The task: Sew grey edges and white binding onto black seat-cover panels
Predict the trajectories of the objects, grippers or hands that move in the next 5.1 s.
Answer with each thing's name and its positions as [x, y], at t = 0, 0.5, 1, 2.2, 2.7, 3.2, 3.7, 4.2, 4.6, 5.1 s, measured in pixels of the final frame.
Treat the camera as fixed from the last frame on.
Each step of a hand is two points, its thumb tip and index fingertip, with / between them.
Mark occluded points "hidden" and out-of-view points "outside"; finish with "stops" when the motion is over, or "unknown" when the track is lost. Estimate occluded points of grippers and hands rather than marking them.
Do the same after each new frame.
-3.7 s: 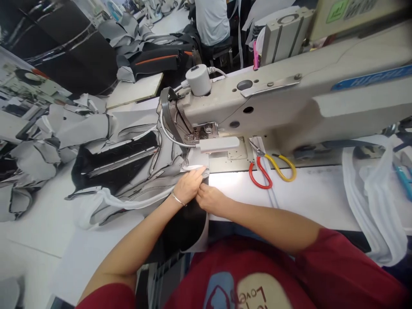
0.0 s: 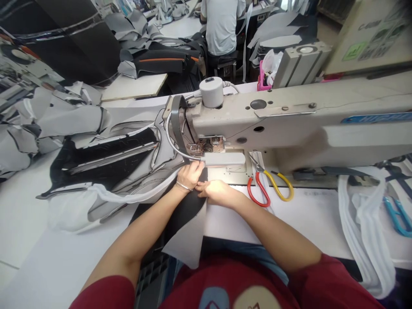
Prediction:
black quilted seat cover with grey edges: [119, 165] [117, 167] [116, 165] [115, 164] [118, 163] [115, 162] [118, 162] [120, 147] [63, 175] [78, 204]
black panel with grey backing: [187, 219] [185, 219] [184, 216] [184, 215] [184, 211] [183, 205] [170, 212] [173, 196] [177, 200] [181, 217]
left hand: [199, 169]/[202, 165] [202, 173]/[205, 172] [206, 174]/[205, 167] [198, 175]/[202, 173] [205, 174]/[203, 175] [171, 180]/[176, 176] [144, 187]/[143, 182] [134, 154]/[138, 155] [121, 190]/[126, 193] [162, 209]/[167, 204]

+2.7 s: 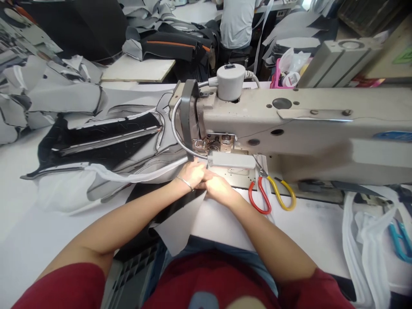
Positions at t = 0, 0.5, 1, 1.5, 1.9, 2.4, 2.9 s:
black quilted seat cover with grey edges: [113, 150] [109, 148] [113, 149] [116, 132] [44, 157] [63, 190] [83, 187]
black panel with grey backing: [179, 209] [179, 203] [164, 208] [168, 191] [172, 196] [175, 215] [180, 213]
left hand: [205, 172]/[202, 173] [169, 175]/[174, 170] [139, 179]/[138, 173] [132, 142]/[136, 143] [113, 182]/[118, 185] [156, 204]/[162, 200] [181, 190]/[186, 190]
right hand: [200, 193]/[194, 190] [208, 206]/[198, 202] [206, 207]/[197, 202] [209, 202]/[193, 200] [202, 203]/[190, 197] [195, 208]/[182, 200] [193, 206]/[184, 200]

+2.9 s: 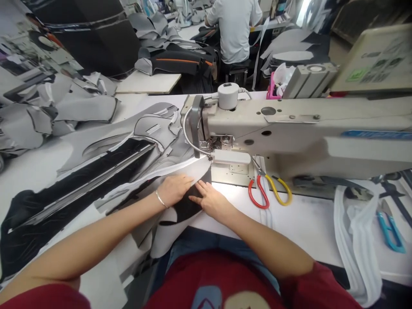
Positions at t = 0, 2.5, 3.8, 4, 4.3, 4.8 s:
black quilted seat cover with grey edges: [109, 180] hidden hidden [116, 193] stops
black panel with grey backing: [187, 208] [187, 224] [201, 187] [203, 182] [202, 189] [203, 194]
right hand: [198, 201]/[190, 196] [188, 197]/[182, 190] [202, 198]/[201, 197] [199, 205]/[198, 208] [196, 214]/[190, 209] [193, 230]/[197, 233]

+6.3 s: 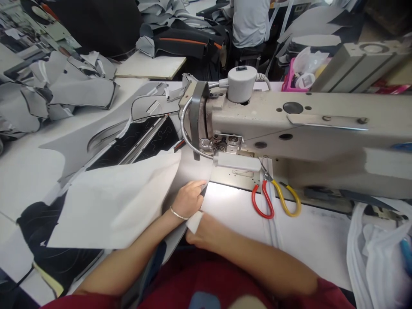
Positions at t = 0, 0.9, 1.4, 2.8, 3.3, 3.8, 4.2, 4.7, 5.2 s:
black quilted seat cover with grey edges: [122, 176] [124, 167] [128, 165] [142, 150] [144, 145] [142, 144] [141, 143] [149, 132] [145, 129]
black panel with grey backing: [203, 193] [208, 225] hidden [188, 218] [195, 201] [196, 204] [199, 199] [203, 180] [205, 174]
left hand: [198, 193]/[204, 195] [198, 178]/[200, 180] [193, 195]/[206, 184] [201, 177]/[209, 174] [201, 168]/[208, 169] [200, 175]/[205, 178] [199, 171]/[204, 176] [205, 155]/[207, 159] [206, 149]/[209, 152]
right hand: [194, 229]/[196, 237] [200, 190]/[201, 191] unknown

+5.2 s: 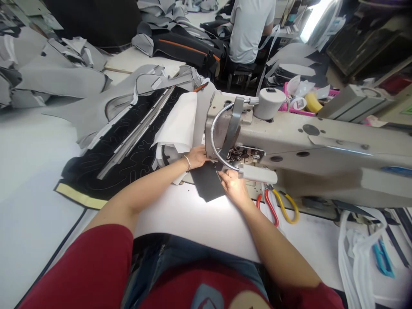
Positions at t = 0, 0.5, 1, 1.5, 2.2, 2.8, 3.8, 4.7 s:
black quilted seat cover with grey edges: [145, 130] [148, 135] [131, 138] [72, 160] [122, 154] stops
black panel with grey backing: [208, 182] [210, 181] [181, 190] [87, 243] [96, 235] stops
red and yellow scissors: [275, 203] [275, 203] [275, 203] [275, 203] [275, 203] [272, 199] [266, 193] [273, 201]
left hand: [210, 157]/[212, 160] [209, 155]/[212, 157] [180, 162]/[184, 165] [118, 214]/[126, 217] [230, 193]/[231, 178] [234, 193]/[237, 186] [218, 185]/[223, 181] [235, 206]/[228, 206]
right hand: [223, 179]/[219, 173] [224, 176]/[220, 172] [249, 173]/[250, 167] [250, 170]/[248, 165] [241, 176]/[236, 171] [282, 212]/[280, 194] [274, 202]/[270, 184] [227, 206]/[227, 200]

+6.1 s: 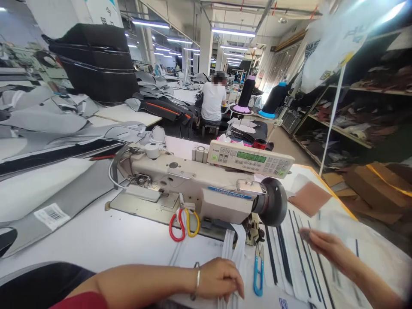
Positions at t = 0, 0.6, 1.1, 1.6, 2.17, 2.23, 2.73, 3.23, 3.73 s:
empty metal bobbin: [305, 233] [284, 227] [269, 223] [263, 226] [264, 226] [262, 224] hidden hidden hidden
bobbin with black thread: hidden hidden [252, 284] [250, 283] [253, 289] [253, 287] outside outside outside
left hand: [245, 287]/[251, 299] [280, 290]/[279, 295] [254, 293]/[258, 290] [253, 292]/[258, 287] [255, 296]/[260, 290] [255, 296]/[259, 289] outside outside outside
right hand: [303, 235]/[298, 235] [274, 298]/[266, 278] [272, 226]/[272, 221] [267, 221]/[263, 217] [264, 223]/[259, 221] [264, 225]/[260, 221] [288, 259]/[286, 267] [271, 228]/[265, 229] [270, 227]/[264, 229]

